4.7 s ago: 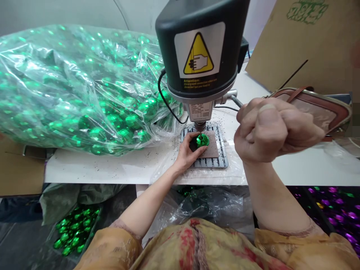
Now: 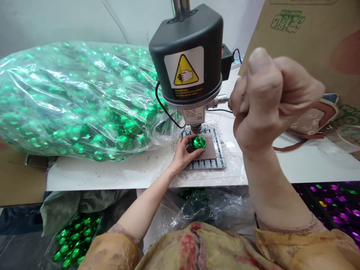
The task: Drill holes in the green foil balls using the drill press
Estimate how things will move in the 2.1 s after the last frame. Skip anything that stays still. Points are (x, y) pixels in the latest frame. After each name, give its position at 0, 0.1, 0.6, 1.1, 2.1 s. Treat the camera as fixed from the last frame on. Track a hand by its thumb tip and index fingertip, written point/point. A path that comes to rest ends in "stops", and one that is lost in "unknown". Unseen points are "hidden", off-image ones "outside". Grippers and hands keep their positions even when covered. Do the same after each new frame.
green foil ball: (199, 143) (199, 142) (199, 143) (199, 143) (194, 198)
drill press feed lever: (226, 99) (225, 101) (224, 105) (224, 107) (224, 99)
left hand: (203, 149)/(196, 136) (203, 149)/(196, 136) (203, 149)/(196, 136) (203, 149)/(196, 136) (199, 215)/(201, 205)
right hand: (260, 44)/(253, 109) (255, 67)/(255, 121) (250, 102)/(248, 132) (239, 118)/(253, 140) (257, 25)/(252, 91)

